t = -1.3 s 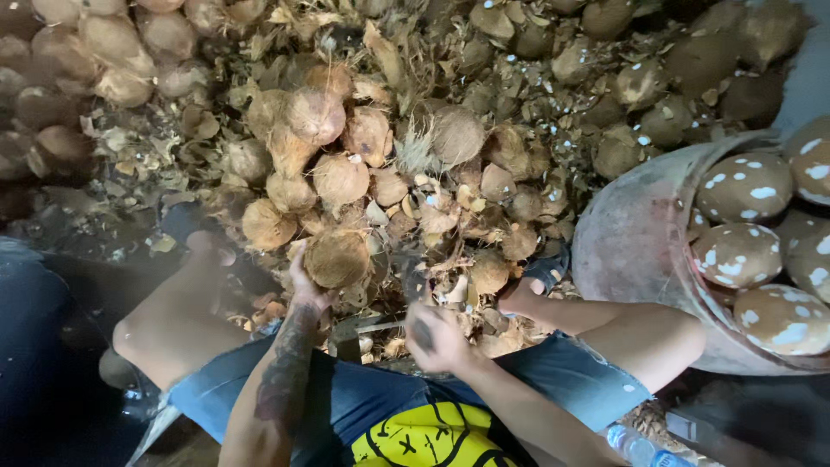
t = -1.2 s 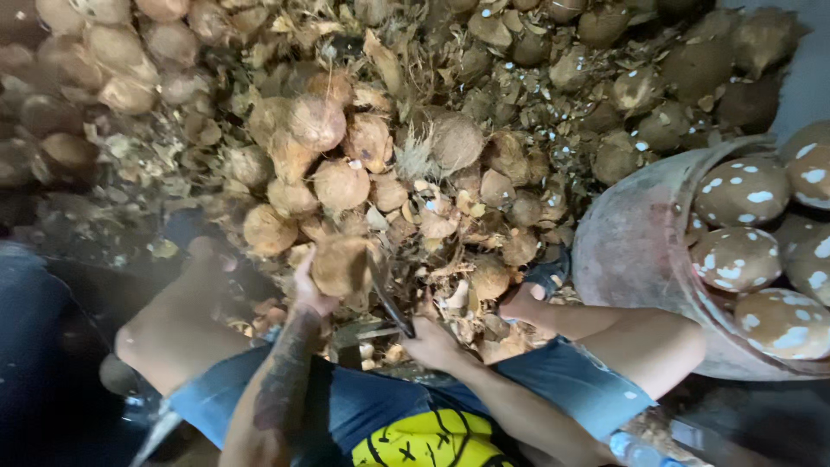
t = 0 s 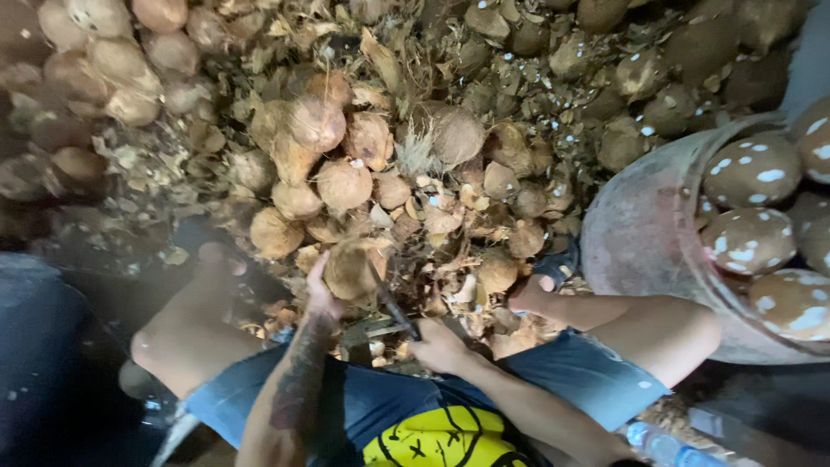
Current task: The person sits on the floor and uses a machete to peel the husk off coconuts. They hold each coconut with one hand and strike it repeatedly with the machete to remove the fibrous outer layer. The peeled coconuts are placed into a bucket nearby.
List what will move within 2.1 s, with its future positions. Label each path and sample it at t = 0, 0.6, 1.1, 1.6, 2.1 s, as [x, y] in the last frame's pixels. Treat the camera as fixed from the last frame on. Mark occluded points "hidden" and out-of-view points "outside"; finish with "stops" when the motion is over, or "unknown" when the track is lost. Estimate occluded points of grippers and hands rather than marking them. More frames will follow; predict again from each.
dark steel machete: [393, 306] [394, 300] [395, 302] [388, 302] [456, 349]

